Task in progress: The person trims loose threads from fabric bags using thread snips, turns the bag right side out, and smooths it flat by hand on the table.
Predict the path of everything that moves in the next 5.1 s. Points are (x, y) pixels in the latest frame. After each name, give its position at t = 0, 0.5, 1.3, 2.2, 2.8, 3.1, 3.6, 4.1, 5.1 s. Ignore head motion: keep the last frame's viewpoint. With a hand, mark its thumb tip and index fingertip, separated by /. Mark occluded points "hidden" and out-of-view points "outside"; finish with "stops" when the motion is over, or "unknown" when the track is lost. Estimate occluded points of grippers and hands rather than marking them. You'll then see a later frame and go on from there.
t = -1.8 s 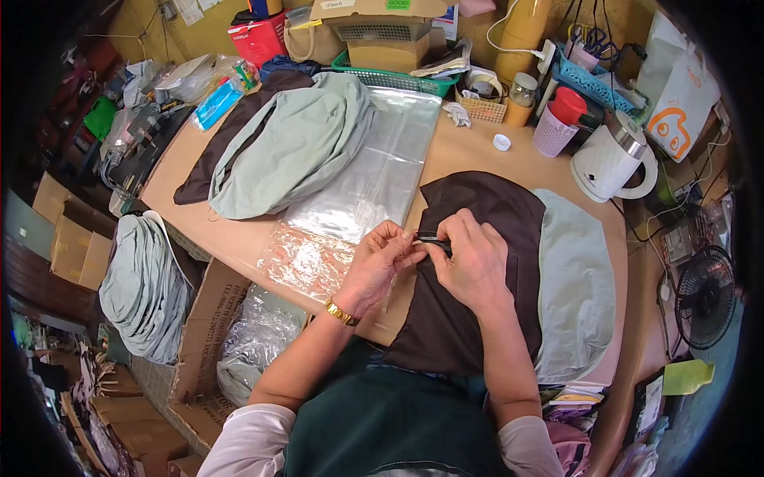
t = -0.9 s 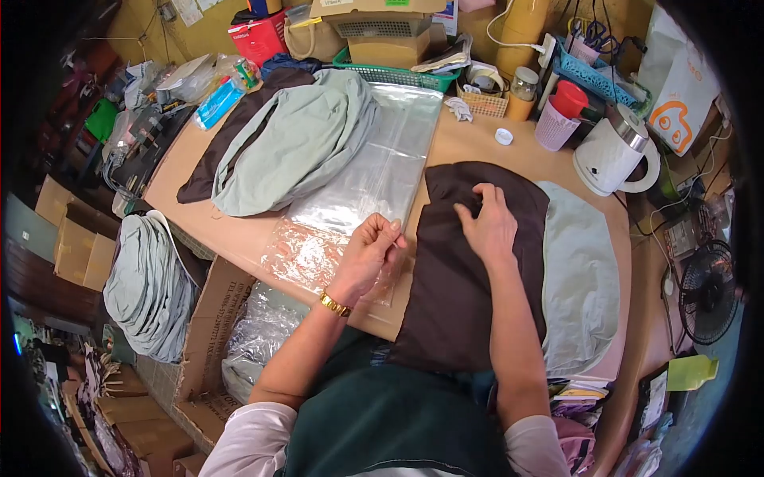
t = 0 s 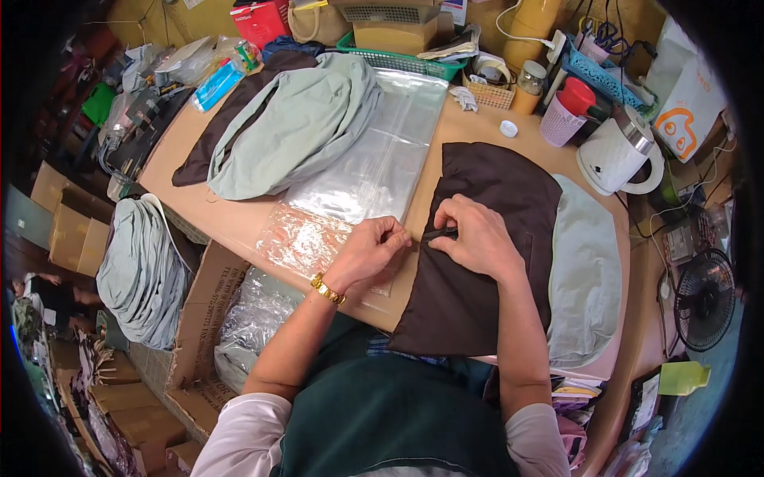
black thread snips: (442, 233) (445, 233) (477, 185) (464, 249) (433, 275) (413, 282) (481, 260) (504, 224) (424, 286)
pale green bag with brown lining: (513, 253) (514, 253) (515, 252) (505, 250) (494, 254) (491, 255) (502, 249) (517, 237) (508, 246)
left hand: (408, 235)/(401, 244) (410, 231)/(402, 240) (450, 230)/(424, 198) (396, 280)/(394, 280) (384, 264)/(393, 276) (388, 269)/(395, 280) (306, 221)/(320, 231) (416, 290)/(402, 284) (388, 278)/(392, 286)
right hand: (437, 244)/(447, 226) (442, 240)/(462, 222) (471, 184)/(483, 184) (456, 249)/(467, 232) (431, 283)/(441, 270) (415, 287)/(422, 280) (464, 254)/(483, 236) (493, 221)/(511, 217) (425, 294)/(432, 282)

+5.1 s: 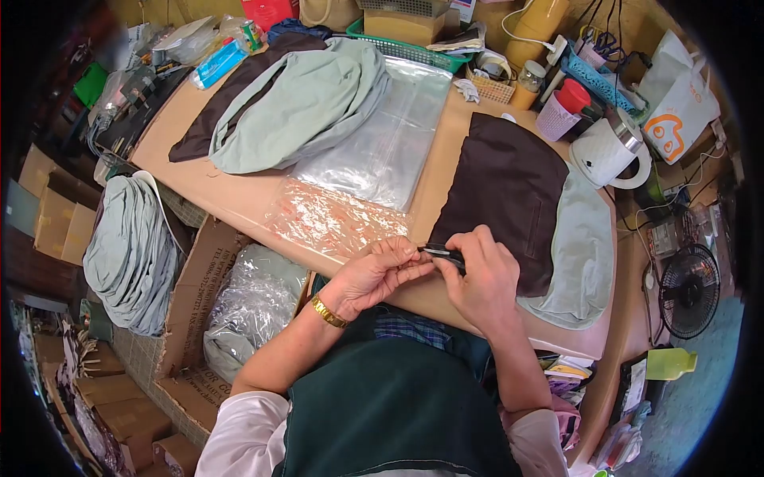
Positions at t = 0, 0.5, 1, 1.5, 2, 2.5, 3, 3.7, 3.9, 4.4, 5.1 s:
black thread snips: (444, 253) (439, 250) (484, 250) (477, 206) (490, 209) (491, 206) (492, 203) (445, 224) (431, 230) (425, 225) hidden
left hand: (407, 246)/(412, 254) (412, 248)/(415, 258) (312, 192)/(296, 166) (387, 232)/(379, 241) (443, 234)/(430, 239) (445, 224)/(433, 217) (417, 216)/(414, 225) (374, 202)/(376, 216) (377, 204)/(380, 218) (385, 213)/(388, 228) (444, 240)/(436, 242)
right hand: (443, 261)/(453, 248) (442, 261)/(455, 255) (472, 252)/(489, 236) (467, 203)/(475, 211) (479, 199)/(483, 209) (499, 191)/(497, 208) (476, 194)/(487, 200) (442, 230)/(442, 214) (433, 241)/(428, 223) (432, 235)/(427, 220) (482, 212)/(487, 218)

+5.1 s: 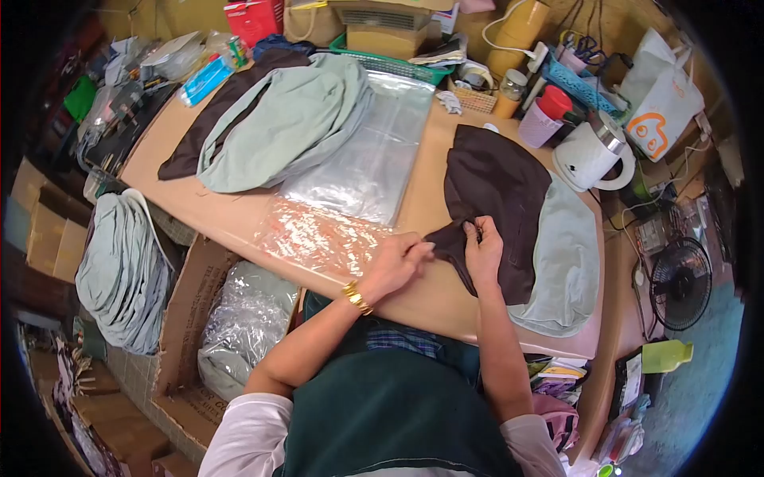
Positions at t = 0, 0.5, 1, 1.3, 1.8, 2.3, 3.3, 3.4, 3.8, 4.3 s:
pale green bag with brown lining: (518, 227) (530, 229) (530, 229) (521, 230) (440, 244) (428, 219) (435, 190) (431, 190) (422, 198) (433, 201)
left hand: (430, 252)/(423, 255) (434, 225)/(438, 224) (312, 199)/(338, 198) (418, 254)/(408, 223) (284, 252)/(309, 245) (265, 228)/(273, 213) (332, 264)/(340, 252) (329, 262)/(332, 256) (420, 312)/(413, 310) (464, 239)/(451, 232)
right hand: (467, 223)/(472, 228) (471, 224)/(473, 232) (491, 217)/(487, 228) (462, 225)/(464, 233) (507, 169)/(513, 163) (461, 101)/(461, 97) (528, 257)/(536, 260) (530, 257)/(539, 260) (479, 307)/(479, 285) (468, 295)/(475, 288)

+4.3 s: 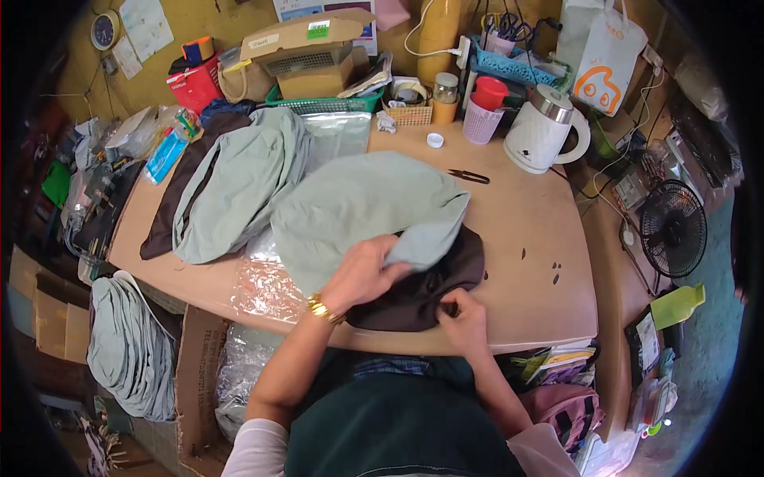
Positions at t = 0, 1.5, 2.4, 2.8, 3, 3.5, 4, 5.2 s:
pale green bag with brown lining: (376, 233) (396, 236) (433, 167) (410, 238) (411, 228) (353, 263) (396, 278) (374, 233)
left hand: (410, 264)/(397, 259) (411, 263)/(412, 260) (416, 284)/(422, 258) (339, 241)/(366, 216) (413, 345)/(468, 328) (245, 249)/(264, 233) (323, 326)/(316, 314) (229, 212)/(253, 185)
right hand: (437, 312)/(442, 304) (428, 276)/(412, 261) (433, 185)/(457, 157) (405, 255)/(422, 254) (384, 214)/(380, 212) (433, 299)/(438, 290) (465, 347)/(464, 342) (557, 187)/(538, 165)

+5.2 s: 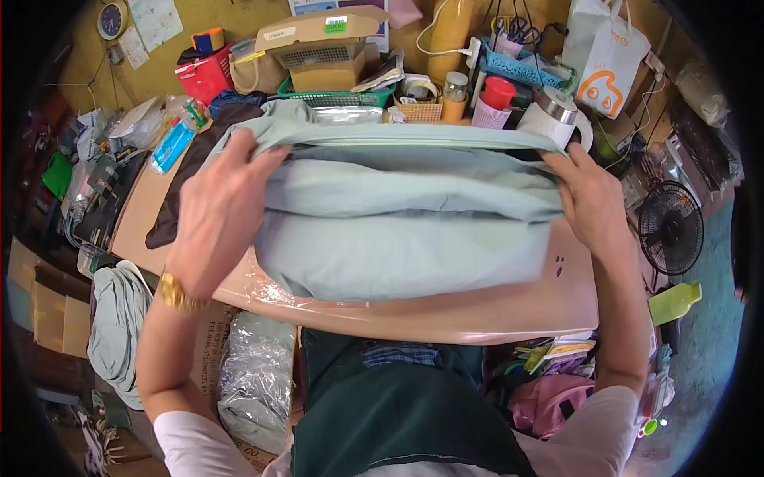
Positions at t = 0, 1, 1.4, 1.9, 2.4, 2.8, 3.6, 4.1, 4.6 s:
pale green bag with brown lining: (406, 215) (373, 235) (396, 235) (416, 231) (437, 231) (439, 228) (439, 233) (433, 240) (409, 242)
left hand: (261, 191)/(286, 167) (323, 192)/(315, 173) (327, 290)/(315, 245) (353, 272)/(347, 270) (393, 293)/(388, 293) (395, 293)/(391, 293) (389, 319)/(372, 316) (336, 305)/(325, 305) (396, 294)/(384, 251)
right hand: (566, 180)/(549, 160) (488, 198)/(491, 183) (480, 282)/(468, 256) (450, 286)/(449, 279) (396, 307)/(401, 290) (393, 308)/(399, 294) (392, 311)/(403, 310) (521, 266)/(527, 264) (427, 299)/(430, 257)

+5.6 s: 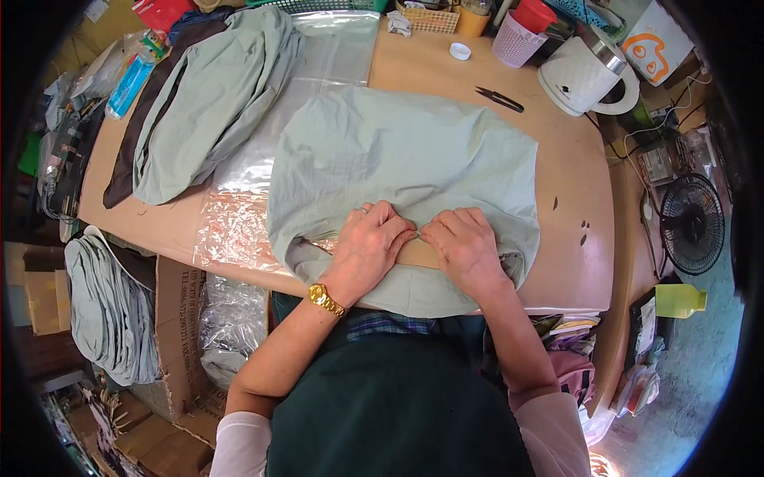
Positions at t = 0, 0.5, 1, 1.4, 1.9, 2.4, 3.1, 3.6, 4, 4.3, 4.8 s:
black thread snips: (500, 99) (500, 99) (500, 99) (500, 99) (514, 99) (497, 235) (459, 225) (464, 221) (467, 231) (463, 241) (461, 245)
left hand: (410, 236)/(409, 229) (408, 227)/(405, 226) (410, 224)/(405, 223) (420, 230)/(423, 227) (428, 228)/(426, 228) (428, 239)/(431, 238) (430, 233)/(434, 225) (418, 223)/(419, 221) (426, 233)/(431, 226) (423, 232)/(423, 230) (422, 237)/(424, 232)
right hand: (430, 238)/(430, 234) (437, 224)/(438, 223) (436, 213)/(443, 218) (559, 137)/(551, 140) (526, 108)/(529, 106) (486, 259)/(489, 222) (449, 241)/(466, 235) (457, 231)/(473, 206) (463, 241)/(475, 224) (461, 252)/(472, 231) (458, 256)/(471, 233)

